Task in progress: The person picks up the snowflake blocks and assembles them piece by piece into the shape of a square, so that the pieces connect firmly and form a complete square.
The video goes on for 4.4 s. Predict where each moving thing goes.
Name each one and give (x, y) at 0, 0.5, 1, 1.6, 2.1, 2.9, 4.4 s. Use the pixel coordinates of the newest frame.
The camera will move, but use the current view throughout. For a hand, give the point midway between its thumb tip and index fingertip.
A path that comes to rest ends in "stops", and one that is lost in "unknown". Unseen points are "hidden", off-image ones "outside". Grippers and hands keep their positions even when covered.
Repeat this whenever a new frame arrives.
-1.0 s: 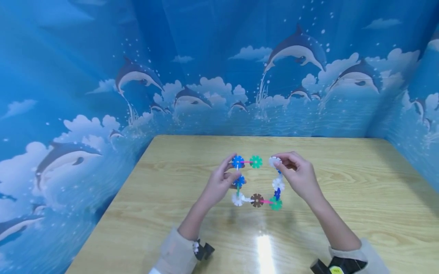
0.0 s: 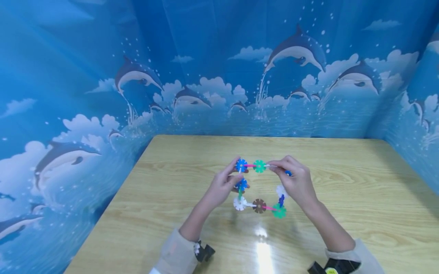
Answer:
multicolored snowflake block square frame: (261, 188) (258, 188) (260, 183) (257, 178) (260, 181) (259, 185) (260, 190)
white snowflake block: (270, 165) (267, 168) (267, 161) (262, 156) (267, 160) (267, 165) (269, 171)
right hand: (269, 168) (266, 170) (276, 158) (276, 160) (277, 159) (275, 162) (277, 167)

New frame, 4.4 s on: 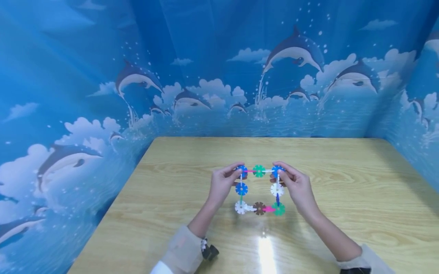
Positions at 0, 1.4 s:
left hand: (242, 166) (247, 176)
right hand: (276, 167) (277, 177)

